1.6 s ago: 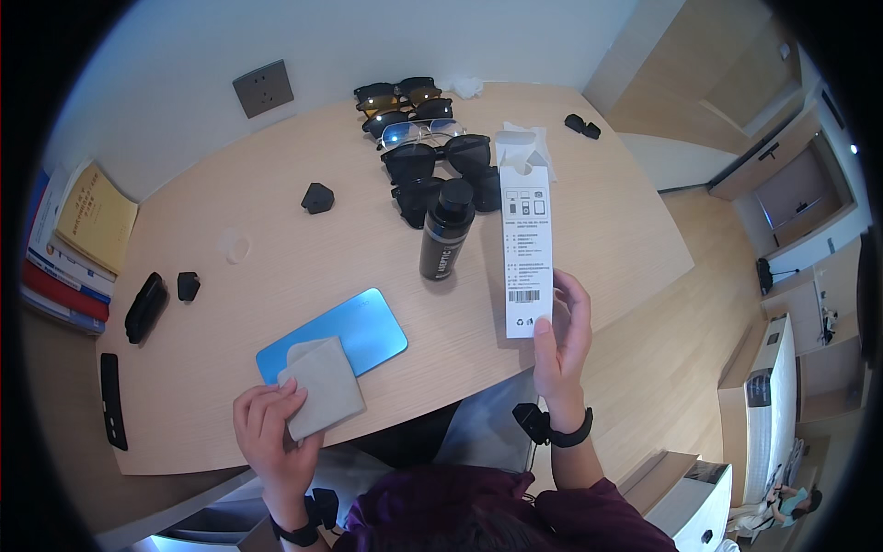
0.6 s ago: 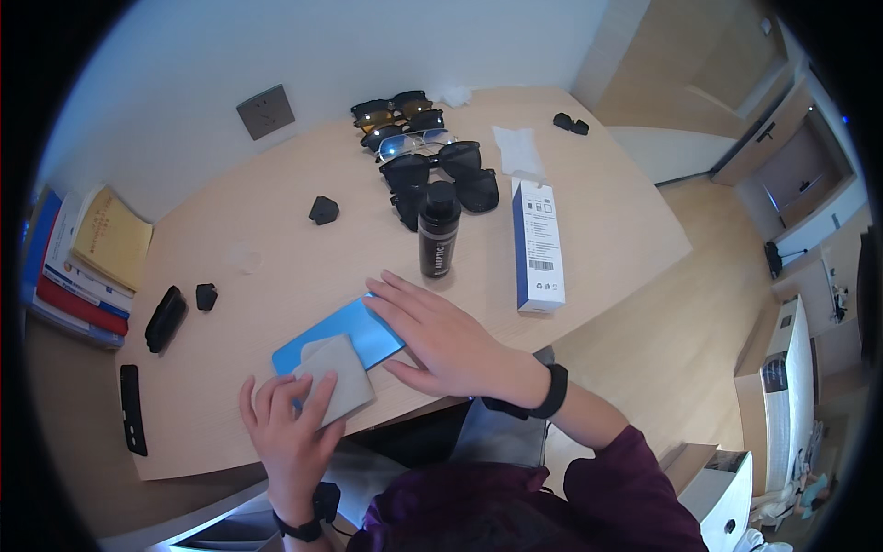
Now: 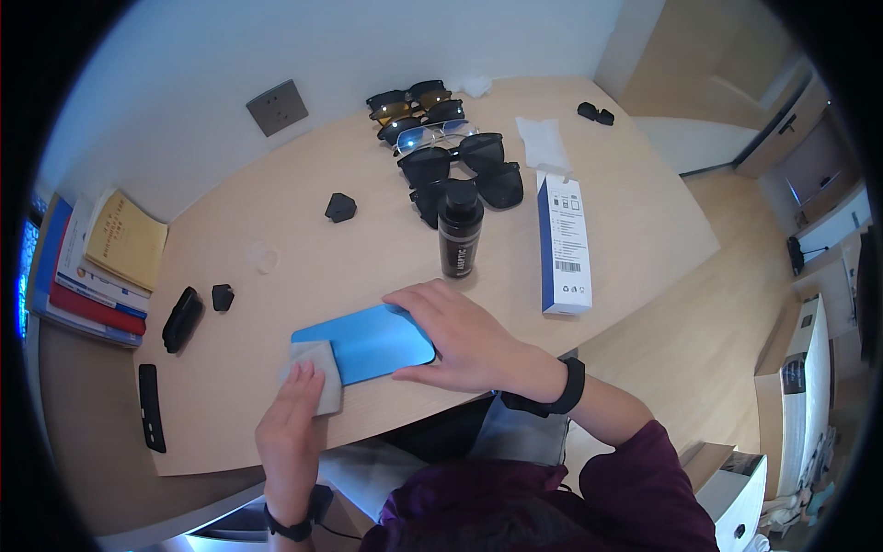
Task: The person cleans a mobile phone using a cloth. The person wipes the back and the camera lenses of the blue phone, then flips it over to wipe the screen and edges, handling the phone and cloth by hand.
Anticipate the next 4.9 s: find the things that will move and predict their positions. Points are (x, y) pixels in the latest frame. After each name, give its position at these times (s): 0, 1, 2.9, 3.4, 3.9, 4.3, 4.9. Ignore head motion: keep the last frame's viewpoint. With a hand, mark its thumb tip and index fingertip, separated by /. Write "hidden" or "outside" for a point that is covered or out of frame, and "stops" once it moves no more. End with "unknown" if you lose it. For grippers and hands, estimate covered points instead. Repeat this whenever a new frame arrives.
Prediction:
blue smartphone: (363, 344) (367, 343) (375, 331) stops
gray cleaning cloth: (312, 377) (317, 329) (299, 364) (297, 364) (302, 383) (278, 406) (300, 371)
left hand: (304, 409)/(315, 372) (317, 369)/(321, 324) (299, 397)/(303, 362) (305, 393)/(305, 354) (320, 413)/(307, 372) (278, 426)/(275, 394) (310, 409)/(305, 366)
right hand: (397, 375)/(387, 300) (400, 373)/(396, 308) (415, 361)/(430, 303) (412, 367)/(419, 304) (413, 365)/(430, 309) (414, 363)/(433, 309) (410, 369)/(428, 318)

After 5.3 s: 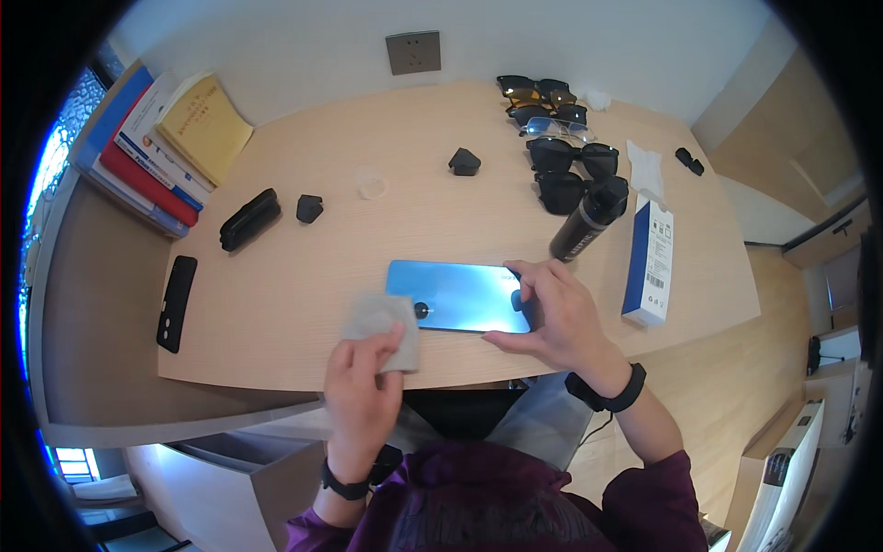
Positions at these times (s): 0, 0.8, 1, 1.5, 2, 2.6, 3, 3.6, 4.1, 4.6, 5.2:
blue smartphone: (461, 297) (449, 277) (449, 277) (451, 286) (451, 287) (449, 291) (437, 288) (444, 303) (449, 303) (441, 298) (442, 297)
gray cleaning cloth: (382, 331) (315, 336) (324, 329) (354, 298) (412, 265) (385, 265) (483, 315) (414, 297) (406, 290) (446, 304) (482, 312)
left hand: (380, 367)/(394, 339) (310, 357)/(307, 344) (315, 353)/(318, 335) (339, 329)/(358, 300) (384, 308)/(409, 265) (403, 316)/(426, 271) (484, 371)/(518, 333) (367, 298)/(350, 248) (423, 315)/(426, 270) (479, 356)/(491, 301) (486, 352)/(516, 312)
right hand: (492, 333)/(516, 281) (497, 261)/(522, 288) (495, 267)/(525, 290) (503, 280)/(515, 285) (478, 351)/(503, 265) (491, 352)/(503, 279) (492, 354)/(504, 279) (497, 347)/(509, 293) (496, 347)/(509, 257) (495, 349)/(542, 231) (492, 351)/(531, 230)

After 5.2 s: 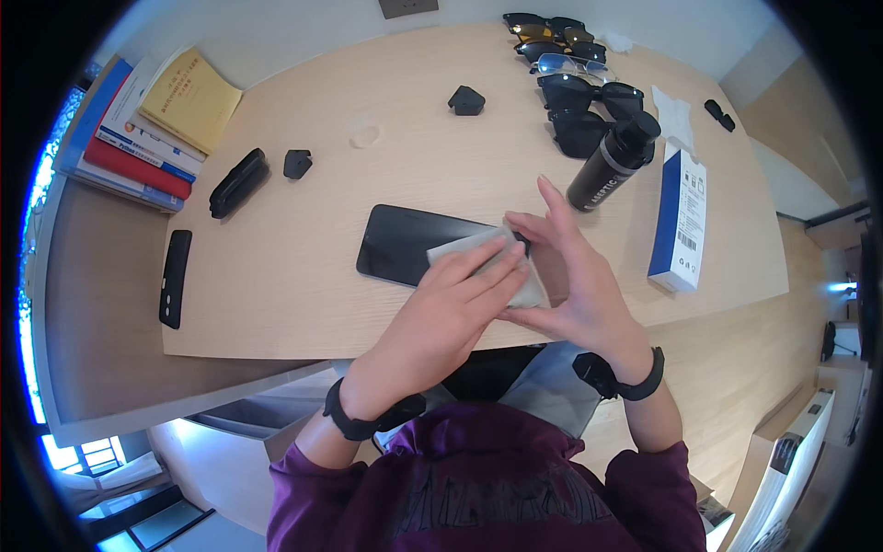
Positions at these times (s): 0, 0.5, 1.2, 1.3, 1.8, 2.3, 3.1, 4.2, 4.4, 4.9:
gray cleaning cloth: (490, 269) (450, 228) (488, 267) (467, 247) (417, 246) (411, 234) (395, 230) (488, 263) (419, 246) (372, 238)
left hand: (494, 314)/(528, 269) (447, 255)/(480, 221) (493, 299)/(524, 257) (463, 277)/(498, 240) (422, 283)/(438, 235) (404, 263)/(428, 230) (390, 260)/(411, 218) (504, 304)/(526, 261) (421, 277)/(441, 239) (376, 257)/(382, 220)
right hand: (500, 313)/(543, 176) (503, 309)/(535, 198) (506, 310)/(534, 231) (508, 311)/(538, 240) (510, 308)/(539, 238) (511, 307)/(544, 246) (510, 306)/(549, 253) (508, 306)/(551, 254) (509, 306)/(554, 257) (513, 308)/(557, 260)

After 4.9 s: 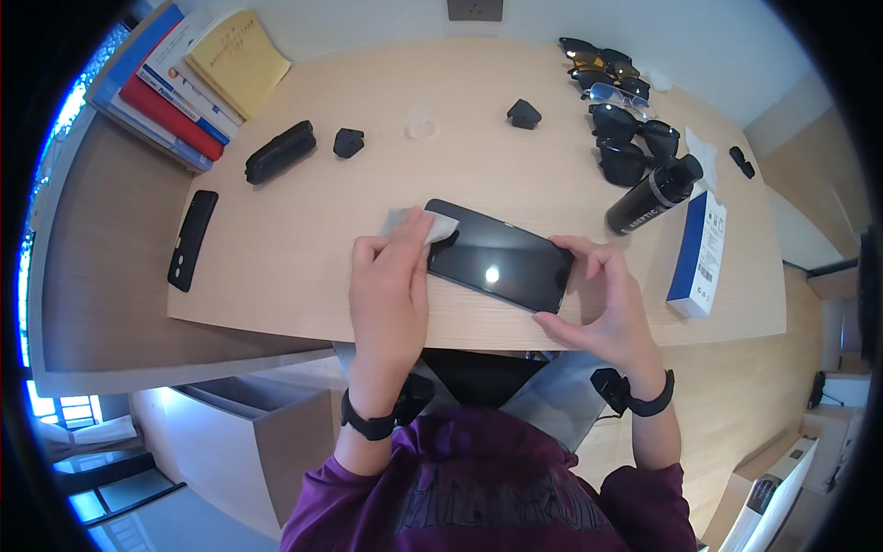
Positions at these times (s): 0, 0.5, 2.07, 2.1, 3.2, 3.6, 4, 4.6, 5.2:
blue smartphone: (493, 257) (491, 273) (482, 268) (482, 268) (485, 266) (465, 263) (465, 258) (481, 262) (483, 263)
gray cleaning cloth: (418, 228) (370, 239) (435, 242) (462, 245) (486, 245) (472, 237) (460, 237) (426, 235) (442, 226)
left hand: (418, 247)/(431, 211) (364, 254)/(366, 222) (435, 270)/(443, 231) (462, 279)/(475, 238) (486, 275)/(515, 237) (475, 270)/(494, 230) (463, 268)/(482, 230) (427, 254)/(434, 217) (437, 251)/(458, 217)
right hand: (542, 315)/(591, 275) (552, 324)/(595, 280) (530, 322)/(566, 210) (529, 321)/(565, 210) (524, 316)/(547, 221) (480, 305)/(488, 188) (479, 304)/(486, 190) (523, 315)/(549, 203) (524, 313)/(554, 233)

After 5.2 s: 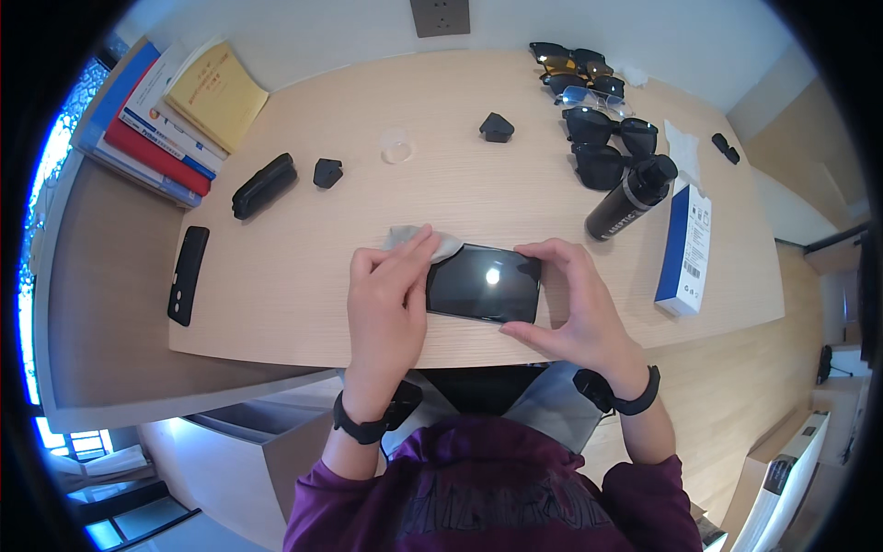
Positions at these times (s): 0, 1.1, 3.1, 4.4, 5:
gray cleaning cloth: (424, 247) (477, 249) (500, 301) (511, 266) (387, 243)
left hand: (421, 272)/(438, 237) (480, 272)/(494, 242) (473, 343)/(516, 322) (503, 292)/(527, 264) (374, 251)/(376, 226)
right hand: (512, 325)/(534, 245) (508, 325)/(566, 200) (512, 330)/(570, 202) (512, 319)/(565, 199) (556, 279)/(604, 211)

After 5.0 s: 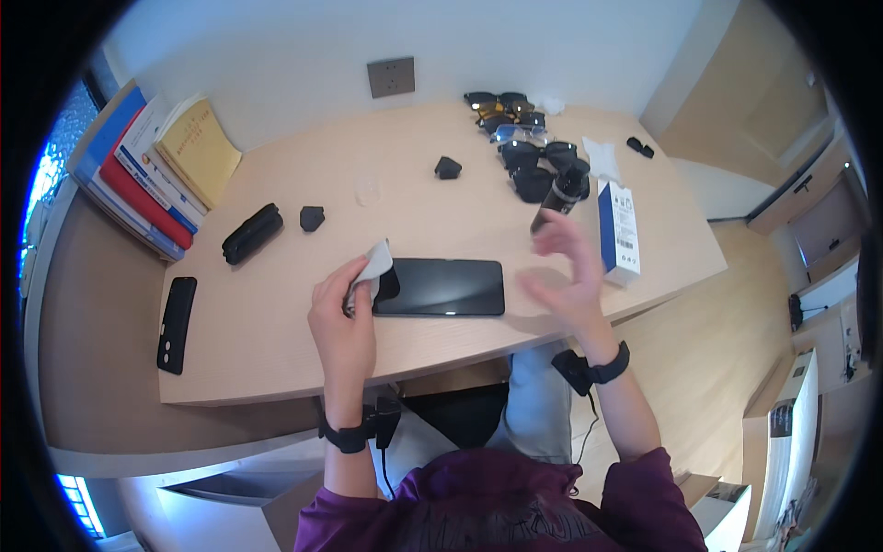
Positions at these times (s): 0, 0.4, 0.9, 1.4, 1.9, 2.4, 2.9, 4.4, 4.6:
gray cleaning cloth: (370, 273) (363, 269) (369, 267) (359, 266) (358, 265) (361, 271) (359, 272) (389, 276) (400, 280)
black spray bottle: (560, 197) (557, 204) (505, 249) (449, 246) (493, 237) (545, 221) (556, 199) stops
left hand: (359, 281)/(359, 260) (358, 284)/(354, 261) (359, 278)/(359, 260) (354, 278)/(351, 259) (351, 275)/(347, 258) (355, 280)/(353, 261) (353, 282)/(353, 263) (389, 314)/(412, 272) (401, 320)/(414, 273)
right hand: (515, 276)/(542, 214) (591, 167)/(547, 183) (481, 229)/(513, 262) (417, 242)/(470, 249) (457, 232)/(506, 247) (532, 200)/(544, 244) (543, 189)/(546, 173) (487, 325)/(503, 260) (488, 326)/(502, 261)

